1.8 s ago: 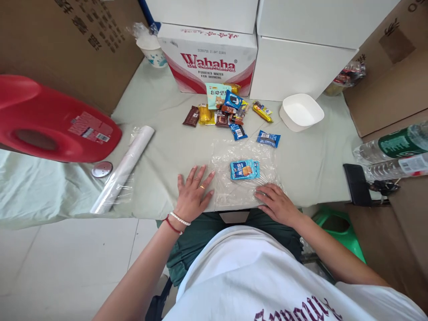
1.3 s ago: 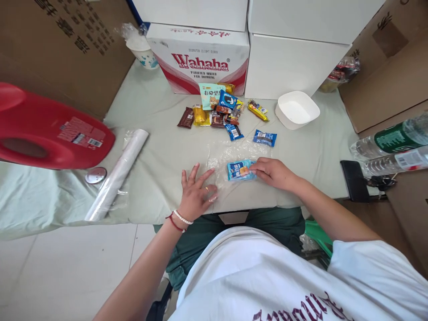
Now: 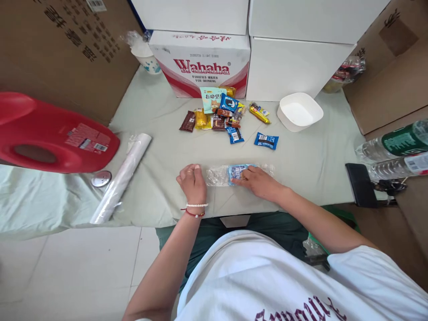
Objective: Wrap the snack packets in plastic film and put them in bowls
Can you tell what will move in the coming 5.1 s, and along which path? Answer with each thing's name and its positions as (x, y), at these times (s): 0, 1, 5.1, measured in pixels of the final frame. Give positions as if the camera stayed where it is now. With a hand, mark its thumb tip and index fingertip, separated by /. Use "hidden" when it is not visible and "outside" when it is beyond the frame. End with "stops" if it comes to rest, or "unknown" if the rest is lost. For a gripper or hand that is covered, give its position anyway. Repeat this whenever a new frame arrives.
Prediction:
light blue snack packet: (239, 174) (243, 173) (290, 112)
clear plastic film sheet: (237, 175) (248, 173) hidden
white paper cup with blue print: (148, 58) (148, 58) (196, 126)
crumpled plastic film wad: (140, 44) (140, 44) (192, 131)
left hand: (196, 169)/(203, 168) (246, 189)/(250, 173) (182, 158)/(189, 154)
right hand: (247, 181)/(233, 181) (265, 172)/(263, 171) (279, 179)/(279, 167)

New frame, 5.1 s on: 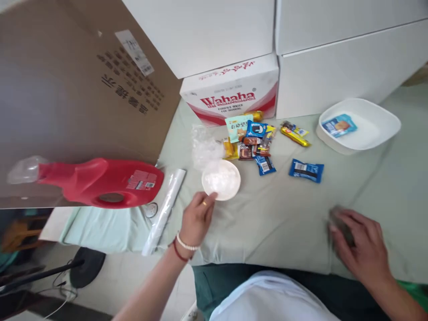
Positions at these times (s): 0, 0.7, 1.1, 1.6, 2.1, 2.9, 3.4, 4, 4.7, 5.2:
white paper cup with blue print: (221, 180) (262, 217) (265, 221) (280, 229) (269, 219) (265, 226) (280, 209) outside hidden hidden
crumpled plastic film wad: (218, 179) (247, 194) (272, 208) (290, 134) (302, 115) stops
clear plastic film sheet: hidden hidden hidden (341, 140) (351, 137) (368, 132) (317, 200) (317, 200) (317, 200) (318, 224)
left hand: (211, 199)/(217, 193) (248, 239)/(253, 222) (245, 235)/(246, 220) (259, 237)/(263, 233) (264, 242)/(273, 244) (259, 253)/(271, 253) (280, 242)/(300, 239) (280, 219)/(284, 204) (305, 222)/(324, 210) (299, 239)/(305, 243)

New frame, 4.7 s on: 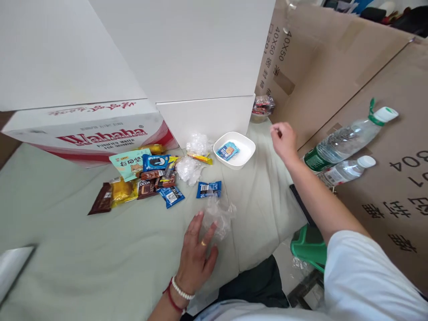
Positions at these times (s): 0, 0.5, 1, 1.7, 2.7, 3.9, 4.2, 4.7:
clear plastic film sheet: (220, 214) (219, 237) (178, 266) (168, 287) (149, 268) (165, 266) (168, 266) (171, 266)
dark blue snack packet: (209, 189) (209, 189) (209, 189) (209, 189) (209, 189) (184, 225) (166, 266) (166, 266)
dark blue snack packet: (171, 196) (171, 196) (171, 196) (171, 196) (171, 196) (171, 196) (171, 196) (173, 213)
left hand: (210, 241)/(217, 224) (205, 262)/(212, 262) unknown
right hand: (273, 128)/(270, 131) (230, 231)/(232, 212) (196, 262)/(191, 261) (224, 278)/(213, 280) (185, 298)/(169, 285) (177, 239)/(173, 221) (154, 241)/(160, 230) (172, 220)/(173, 206)

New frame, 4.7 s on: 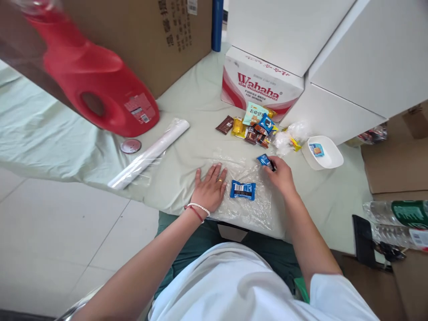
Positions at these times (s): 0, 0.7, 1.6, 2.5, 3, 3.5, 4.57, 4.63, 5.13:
clear plastic film sheet: (244, 192) (243, 193) (242, 193) (241, 191) (239, 189) (242, 178) (230, 179) (231, 178) (239, 186)
dark blue snack packet: (265, 161) (235, 181) (231, 182) (240, 187) (242, 186) (242, 186) (246, 185) (246, 186) (238, 185)
left hand: (225, 183)/(228, 169) (225, 184)/(227, 169) (209, 195)/(215, 190) (205, 197)/(213, 188) (205, 210)/(211, 209) (214, 171)/(211, 175) (234, 197)/(245, 187) (234, 197)/(245, 187) (222, 195)/(232, 190)
right hand: (263, 165)/(265, 157) (242, 191)/(234, 177) (256, 208)/(252, 202) (244, 197)/(242, 182) (264, 224)/(258, 222) (267, 176)/(262, 177) (239, 168)/(237, 168) (241, 170)/(237, 170) (241, 196)/(228, 191)

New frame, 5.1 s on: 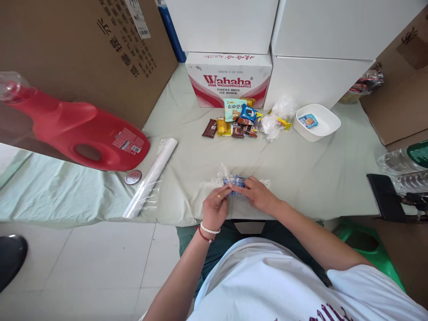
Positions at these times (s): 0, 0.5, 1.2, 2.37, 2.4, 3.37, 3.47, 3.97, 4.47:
clear plastic film sheet: (236, 183) (240, 184) (247, 185) (234, 183) (234, 183) (310, 130) (316, 126) (320, 127) (320, 127)
dark blue snack packet: (236, 184) (234, 185) (238, 184) (234, 184) (234, 184) (310, 131) (316, 127) (320, 128) (320, 128)
dark blue snack packet: (236, 182) (235, 183) (238, 182) (234, 182) (234, 182) (310, 130) (316, 126) (320, 127) (320, 127)
clear plastic film sheet: (270, 126) (270, 126) (270, 126) (270, 126) (270, 126) (270, 126) (270, 126) (271, 126) (277, 175)
left hand: (223, 196)/(232, 188) (225, 173)/(219, 170) (247, 196)/(255, 189) (234, 188)/(233, 178) (235, 189)/(235, 178) (214, 190)/(215, 186) (214, 190)/(216, 185) (213, 193)/(216, 187) (237, 190)/(235, 190)
right hand: (244, 191)/(231, 190) (241, 192)/(231, 194) (263, 188)/(261, 181) (237, 181)/(236, 180) (238, 182)/(237, 179) unknown

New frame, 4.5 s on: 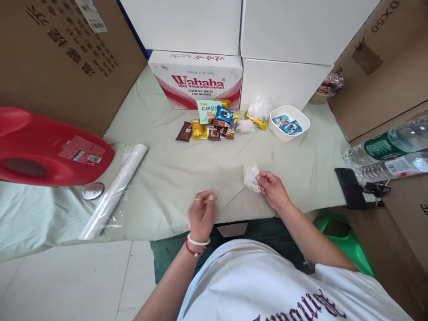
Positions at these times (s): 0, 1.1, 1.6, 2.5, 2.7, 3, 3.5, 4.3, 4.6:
clear plastic film sheet: (251, 177) (238, 194) (240, 202) (230, 207) (232, 203) (225, 195) (232, 189) (246, 192) (243, 197)
left hand: (212, 197)/(212, 196) (216, 199)/(212, 197) (224, 196)/(219, 195) (210, 197)/(207, 196) (205, 196)/(199, 192) (189, 197)/(186, 203) (227, 195)/(222, 199) (232, 199)/(232, 197) (235, 193)/(232, 195)
right hand: (254, 177)/(257, 180) (251, 188)/(254, 189) (259, 200)/(252, 186) (254, 208)/(243, 196) (256, 200)/(255, 192) (254, 191)/(257, 189) (256, 196)/(259, 195) (242, 195)/(240, 194) (242, 194)/(241, 195)

